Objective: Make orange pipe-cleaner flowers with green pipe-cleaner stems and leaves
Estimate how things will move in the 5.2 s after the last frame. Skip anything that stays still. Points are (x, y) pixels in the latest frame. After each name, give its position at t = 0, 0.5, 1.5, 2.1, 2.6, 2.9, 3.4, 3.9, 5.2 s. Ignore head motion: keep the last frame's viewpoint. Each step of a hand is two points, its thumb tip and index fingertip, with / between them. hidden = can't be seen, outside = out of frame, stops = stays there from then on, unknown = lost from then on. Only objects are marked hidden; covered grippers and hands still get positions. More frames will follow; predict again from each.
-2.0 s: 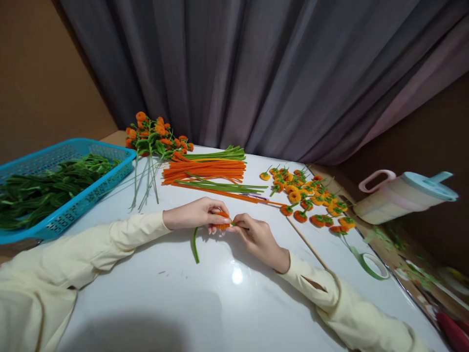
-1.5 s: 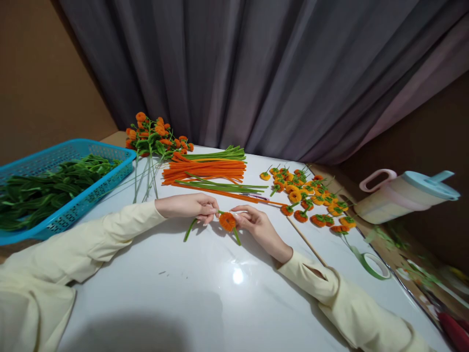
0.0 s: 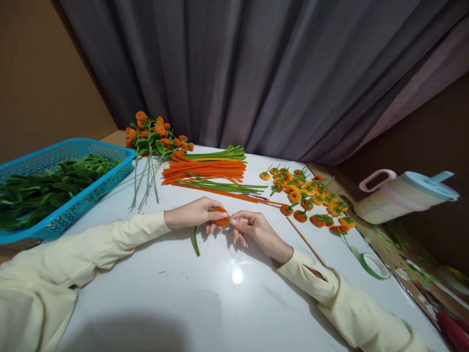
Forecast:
orange pipe-cleaner flower with green stem: (221, 218) (223, 218) (218, 233) (220, 238) (223, 236) (227, 223) (229, 221) (227, 216) (216, 213)
left hand: (235, 215)/(225, 224) (227, 211)/(220, 220) (228, 231)/(224, 236) (233, 234)/(229, 228) (229, 246)/(232, 233) (231, 230)/(232, 224) (237, 211)/(239, 221) (229, 212)/(233, 209) (224, 216)/(228, 214)
right hand: (231, 221)/(228, 225) (234, 221)/(234, 229) (231, 230)/(237, 238) (230, 239)/(226, 240) (234, 239)/(231, 246) (235, 231)/(234, 233) (244, 231)/(234, 224) (237, 224)/(238, 220) (257, 215)/(236, 224)

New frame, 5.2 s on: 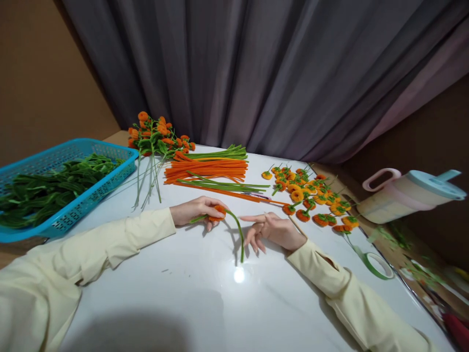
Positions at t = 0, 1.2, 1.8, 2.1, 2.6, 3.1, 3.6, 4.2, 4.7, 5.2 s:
orange pipe-cleaner flower with green stem: (218, 212) (225, 230) (228, 227) (228, 227) (230, 226) (231, 229) (230, 229) (235, 232) stops
left hand: (226, 216)/(230, 213) (233, 222)/(240, 224) (234, 222)/(241, 220) (235, 222)/(242, 221) (235, 222)/(241, 221) (232, 221)/(234, 222) (231, 221)/(233, 223) (239, 226)/(234, 224) (236, 222)/(236, 223) (237, 227)/(236, 227)
right hand: (259, 214)/(238, 223) (238, 224)/(235, 222) (236, 233)/(227, 232) (237, 233)/(230, 233) (239, 231)/(231, 232) (239, 228)/(234, 227) (238, 229)/(233, 232) (240, 225)/(233, 234) (242, 222)/(238, 232) (241, 225)/(240, 233)

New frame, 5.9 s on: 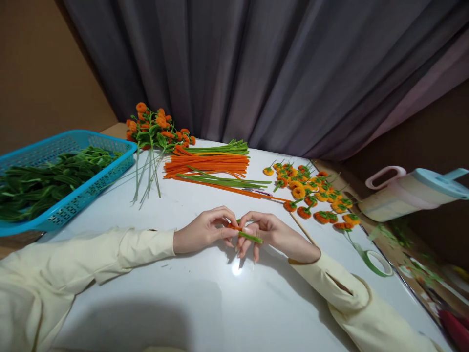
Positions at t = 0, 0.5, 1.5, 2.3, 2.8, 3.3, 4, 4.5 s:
orange pipe-cleaner flower with green stem: (234, 228) (233, 226) (235, 224) (235, 231) (233, 230) (230, 226) (231, 235) (236, 212)
left hand: (239, 232)/(239, 231) (238, 232)/(238, 226) (232, 235)/(241, 232) (232, 240)/(248, 235) (233, 236)/(244, 226) (241, 220)/(239, 217) (240, 230)/(236, 231) (230, 219)/(239, 208)
right hand: (242, 227)/(243, 231) (239, 225)/(241, 227) (243, 237)/(241, 240) (238, 239)/(244, 235) (244, 236)/(249, 231) (249, 242)/(244, 242) (245, 232)/(243, 229) (247, 223)/(248, 228)

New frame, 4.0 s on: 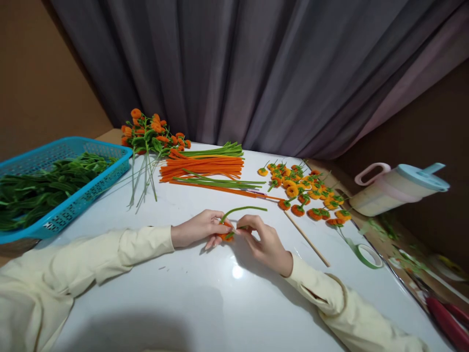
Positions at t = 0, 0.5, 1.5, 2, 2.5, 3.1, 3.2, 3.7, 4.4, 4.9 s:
orange pipe-cleaner flower with green stem: (226, 235) (231, 212) (231, 219) (236, 228) (236, 224) (236, 230) (236, 231) (232, 233) (225, 234) (221, 232)
left hand: (235, 229)/(231, 231) (225, 219)/(234, 208) (241, 219)/(237, 220) (230, 217)/(227, 217) (227, 214)/(224, 218) (226, 225)/(225, 231) (227, 227)/(225, 232) (236, 220)/(228, 228) (240, 232)/(234, 237) (235, 229)/(231, 234)
right hand: (240, 231)/(238, 228) (242, 222)/(243, 227) (233, 229)/(229, 250) (245, 236)/(251, 254) (239, 222)/(238, 221) (237, 227)/(232, 228) (237, 228)/(232, 229) (238, 232)/(235, 225) (237, 235)/(239, 224) (239, 233)/(244, 224)

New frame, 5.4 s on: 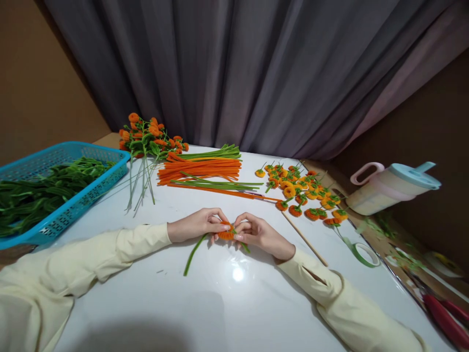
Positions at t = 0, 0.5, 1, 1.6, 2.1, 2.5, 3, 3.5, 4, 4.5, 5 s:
left hand: (234, 227)/(227, 226) (232, 233)/(230, 225) (233, 239)/(231, 229) (232, 249)/(233, 233) (232, 243)/(232, 231) (231, 243)/(231, 232) (231, 241)/(230, 230) (232, 236)/(230, 229) stops

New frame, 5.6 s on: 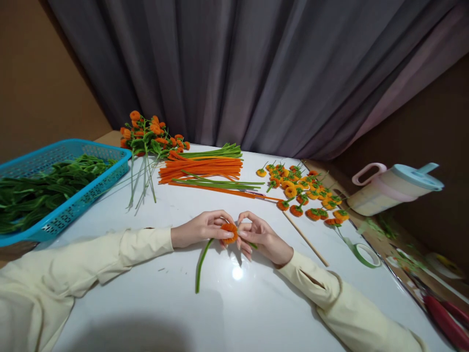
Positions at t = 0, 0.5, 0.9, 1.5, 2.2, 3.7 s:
left hand: (235, 235)/(234, 229) (236, 235)/(230, 234) (235, 237)/(229, 235) (234, 227)/(231, 223) (235, 226)/(241, 219) (230, 233)/(242, 232)
right hand: (240, 233)/(241, 224) (238, 236)/(239, 227) (239, 238)/(241, 228) (240, 230)/(244, 225) (242, 241)/(229, 238) (241, 233)/(234, 232)

